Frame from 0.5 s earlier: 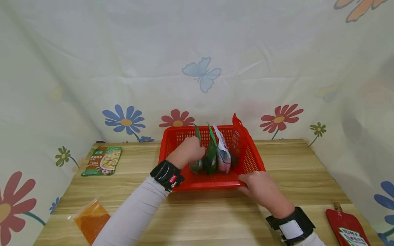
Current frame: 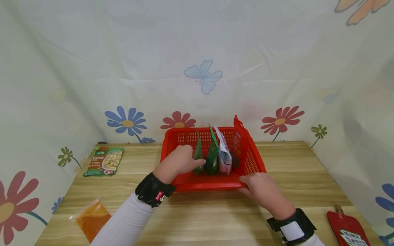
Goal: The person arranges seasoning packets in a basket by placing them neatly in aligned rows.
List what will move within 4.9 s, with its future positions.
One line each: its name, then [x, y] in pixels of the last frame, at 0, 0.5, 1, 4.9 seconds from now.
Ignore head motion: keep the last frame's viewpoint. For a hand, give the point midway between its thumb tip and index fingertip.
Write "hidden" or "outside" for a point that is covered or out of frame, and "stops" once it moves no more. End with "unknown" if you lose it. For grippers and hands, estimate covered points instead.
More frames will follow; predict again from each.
red Heinz ketchup pouch: [350, 233] [350, 233] [350, 233] [305, 203]
left hand: [204, 163] [199, 186] [190, 187] [197, 188]
right hand: [239, 186] [239, 186] [239, 186] [304, 212]

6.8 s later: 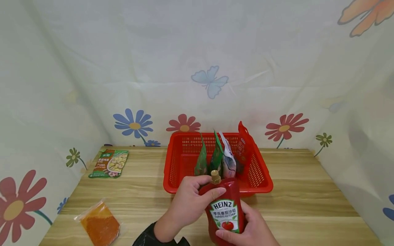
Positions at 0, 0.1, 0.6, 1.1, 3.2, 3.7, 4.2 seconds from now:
red Heinz ketchup pouch: [225, 213] [225, 213] [224, 214] [221, 215] [217, 179] [209, 176] [200, 194]
left hand: [226, 184] [226, 184] [226, 185] [226, 188] [230, 175] [214, 178] [204, 171]
right hand: [222, 208] [222, 209] [220, 213] [219, 216] unknown

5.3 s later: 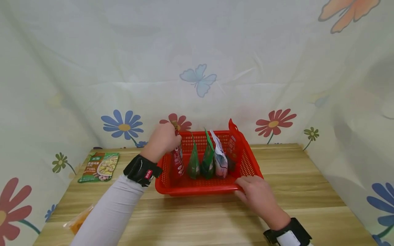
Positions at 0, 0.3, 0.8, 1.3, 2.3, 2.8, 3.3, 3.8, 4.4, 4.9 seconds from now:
green and brown Knorr packet: [99, 167] [99, 167] [99, 167] [99, 167] [99, 167] [108, 163] [109, 163] [107, 165] [112, 160] [128, 152]
left hand: [183, 138] [186, 138] [188, 145] [186, 146] [125, 149] [107, 164] [104, 164] [102, 161] [113, 157] [129, 150]

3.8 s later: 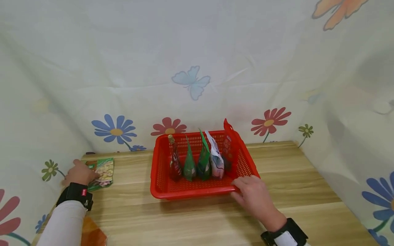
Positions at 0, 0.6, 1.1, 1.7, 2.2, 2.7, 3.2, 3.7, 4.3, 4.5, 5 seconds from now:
green and brown Knorr packet: [98, 172] [103, 167] [119, 159] [141, 169] [176, 181] [195, 187] [199, 179] [197, 162] [191, 163] [189, 163] [175, 166]
left hand: [94, 167] [106, 163] [122, 155] [145, 161] [178, 170] [196, 175] [185, 166] [206, 162] [203, 160] [196, 159] [179, 156]
right hand: [232, 188] [231, 187] [232, 187] [230, 187] [214, 189] [206, 192] [208, 183] [205, 170] [194, 181] [195, 184] [229, 189]

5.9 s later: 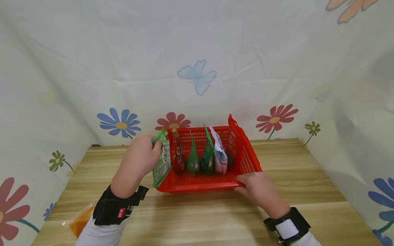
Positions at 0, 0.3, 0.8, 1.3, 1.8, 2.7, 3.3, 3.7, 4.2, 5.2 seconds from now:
green and brown Knorr packet: [162, 158] [164, 152] [170, 151] [170, 160] [171, 155] stops
clear bag of orange powder: [81, 221] [81, 221] [81, 221] [81, 221] [81, 221] [81, 221] [88, 228] [87, 228] [89, 226] [112, 220]
left hand: [164, 146] [169, 141] [180, 136] [188, 141] [181, 147] [130, 189] [107, 211] [102, 211] [99, 211] [125, 199]

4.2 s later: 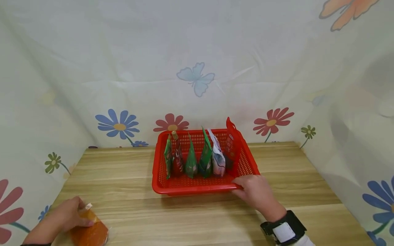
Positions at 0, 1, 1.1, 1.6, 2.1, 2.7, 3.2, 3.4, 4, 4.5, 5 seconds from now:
clear bag of orange powder: [89, 227] [115, 220] [122, 219] [172, 208] [193, 203] [196, 185] [198, 174] [196, 171] [192, 171] [189, 178] [181, 179]
left hand: [95, 213] [122, 201] [131, 201] [175, 200] [187, 193] [180, 173] [195, 178] [201, 180] [202, 179] [192, 178] [176, 180]
right hand: [232, 186] [232, 189] [229, 190] [198, 199] [193, 208] [198, 194] [202, 187] [200, 188] [190, 197] [193, 200] [220, 187]

